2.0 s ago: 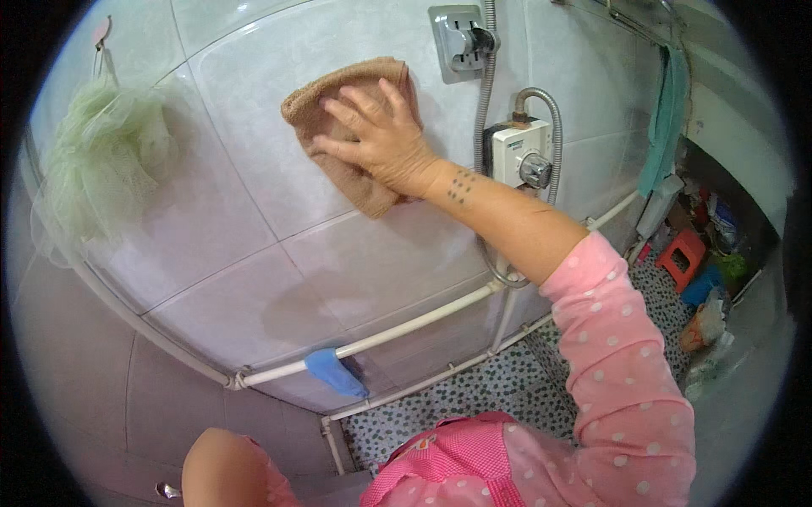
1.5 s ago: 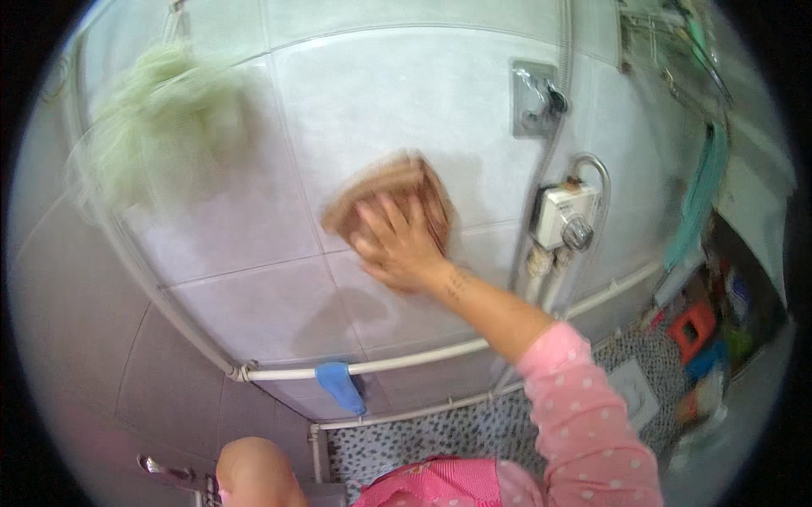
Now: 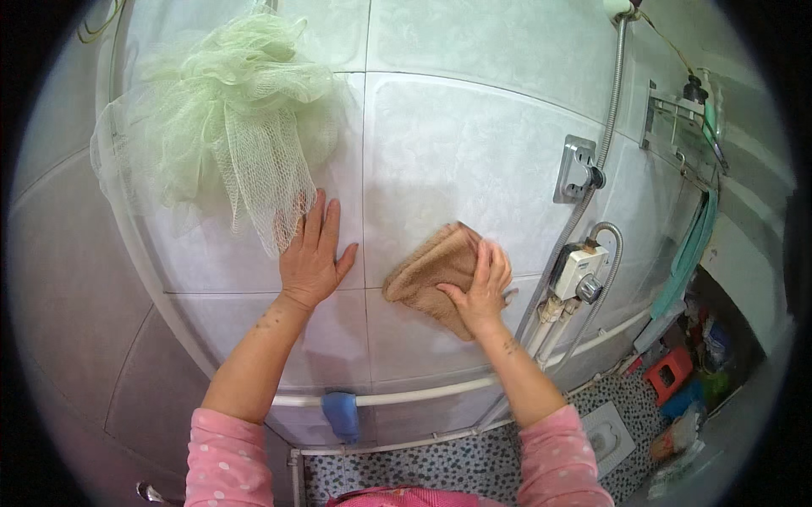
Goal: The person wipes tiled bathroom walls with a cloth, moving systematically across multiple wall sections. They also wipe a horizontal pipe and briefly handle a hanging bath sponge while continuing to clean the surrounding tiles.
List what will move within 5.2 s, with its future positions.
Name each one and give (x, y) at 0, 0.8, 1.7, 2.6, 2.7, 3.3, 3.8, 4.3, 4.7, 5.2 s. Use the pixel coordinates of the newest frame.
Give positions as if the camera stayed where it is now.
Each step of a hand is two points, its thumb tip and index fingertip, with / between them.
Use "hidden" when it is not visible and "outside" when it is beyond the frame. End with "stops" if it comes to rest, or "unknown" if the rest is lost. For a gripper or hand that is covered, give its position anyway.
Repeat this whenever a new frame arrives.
brown cleaning cloth: (440, 276) (451, 272) (403, 184) (467, 258) (452, 335) (400, 166) (294, 322) (470, 171) (433, 352) (514, 283)
left hand: (349, 246)/(333, 201) (352, 251)/(336, 208) (339, 258)/(318, 219) (336, 249)/(335, 212) (337, 247)/(336, 211) (305, 293)/(296, 265) (275, 328)/(256, 304) (336, 267)/(324, 238) (337, 286)/(329, 253) (332, 304)/(326, 273)
right hand: (440, 284)/(473, 241) (446, 285)/(431, 269) (384, 208)/(363, 190) (451, 277)/(456, 244) (441, 353)/(438, 330) (366, 211)/(365, 161) (284, 346)/(260, 335) (452, 213)/(461, 171) (429, 370)/(425, 349) (479, 313)/(504, 289)

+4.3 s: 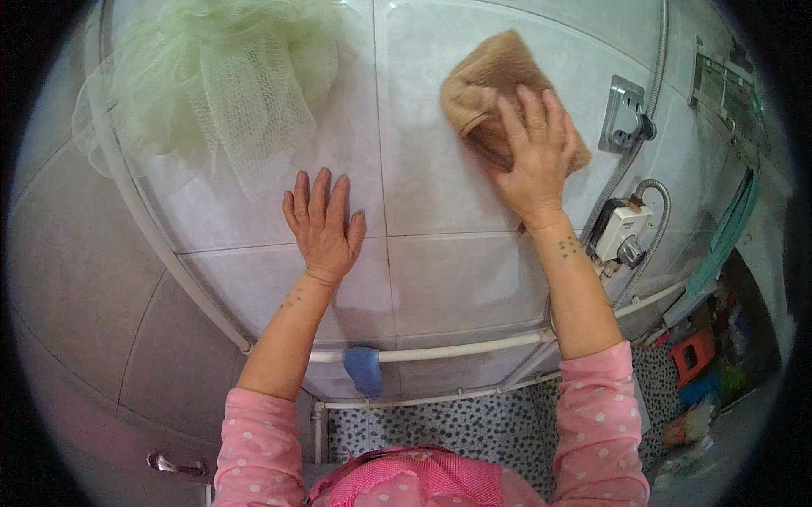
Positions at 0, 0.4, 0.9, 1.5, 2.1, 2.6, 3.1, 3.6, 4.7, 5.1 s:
brown cleaning cloth: (507, 108) (463, 306) (554, 237) (498, 336) (343, 353) (522, 335) (370, 357) (496, 340) (514, 341) (435, 347)
small blue cloth: (363, 370) (363, 370) (363, 370) (363, 370) (325, 383) (333, 371) stops
left hand: (357, 212)/(344, 180) (361, 233)/(351, 197) (355, 252)/(349, 219) (361, 251)/(355, 218) (364, 252)/(356, 217) (356, 252)/(351, 219) stops
right hand: (488, 154)/(497, 106) (459, 325)/(455, 302) (514, 267)/(542, 243) (497, 360)/(496, 336) (339, 376)/(327, 351) (511, 364)/(518, 337) (378, 372)/(374, 355) (491, 365)/(496, 342) (503, 369)/(510, 342) (438, 368)/(436, 344)

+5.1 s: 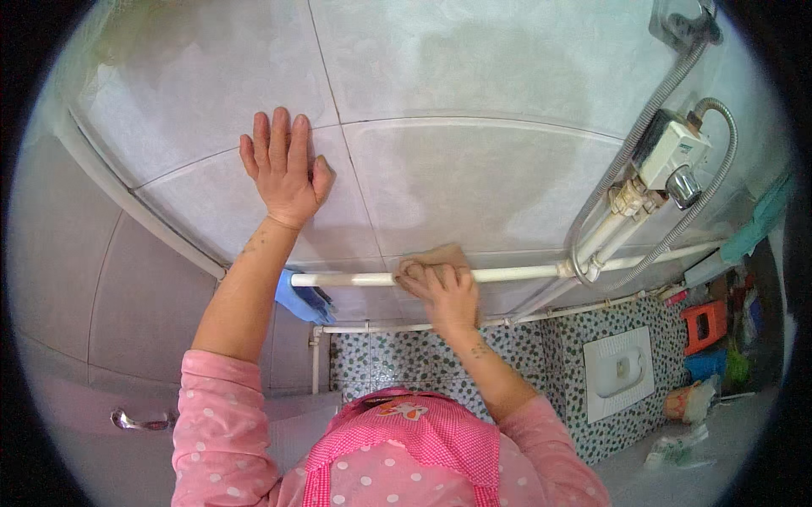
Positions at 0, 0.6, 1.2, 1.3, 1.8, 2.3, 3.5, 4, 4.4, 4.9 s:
brown cleaning cloth: (429, 271) (481, 266) (388, 274) (352, 279) (492, 269) (424, 273) (540, 145) (471, 214) (470, 159) (410, 175)
left hand: (315, 157)/(302, 114) (313, 156)/(302, 113) (316, 158)/(305, 115) (318, 156)/(308, 114) (315, 157)/(302, 114) (315, 157)/(304, 114) (322, 160)/(312, 120) (326, 160)/(316, 120) (328, 159)/(319, 120) (330, 157)/(324, 120)
right hand: (431, 296)/(430, 268) (479, 298)/(484, 265) (391, 300)/(386, 271) (359, 300)/(351, 274) (488, 301)/(494, 267) (428, 302)/(427, 268) (508, 182)/(533, 136) (470, 241)/(455, 210) (471, 203)/(454, 163) (415, 212)/(389, 182)

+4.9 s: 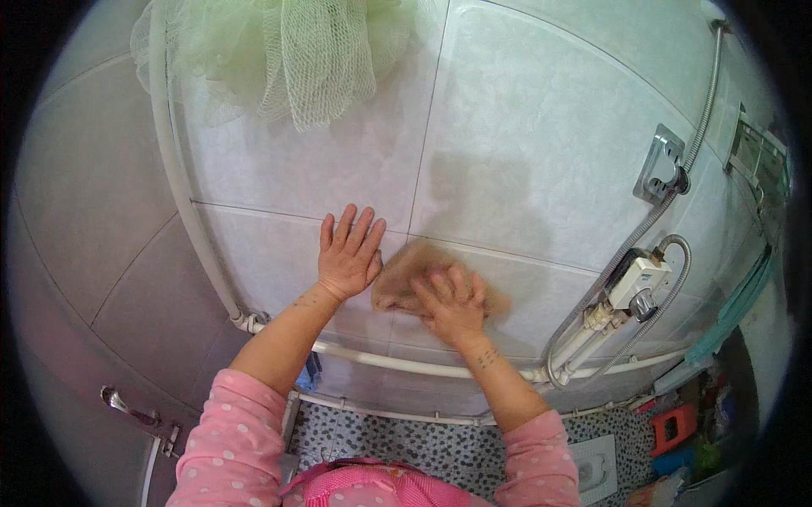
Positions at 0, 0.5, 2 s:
brown cleaning cloth: (431, 280) (498, 146) (467, 241)
left hand: (375, 250)/(383, 220) (284, 176)/(273, 146) (279, 213)/(264, 185)
right hand: (426, 310)/(415, 282) (479, 198)/(487, 139) (475, 277)/(439, 241)

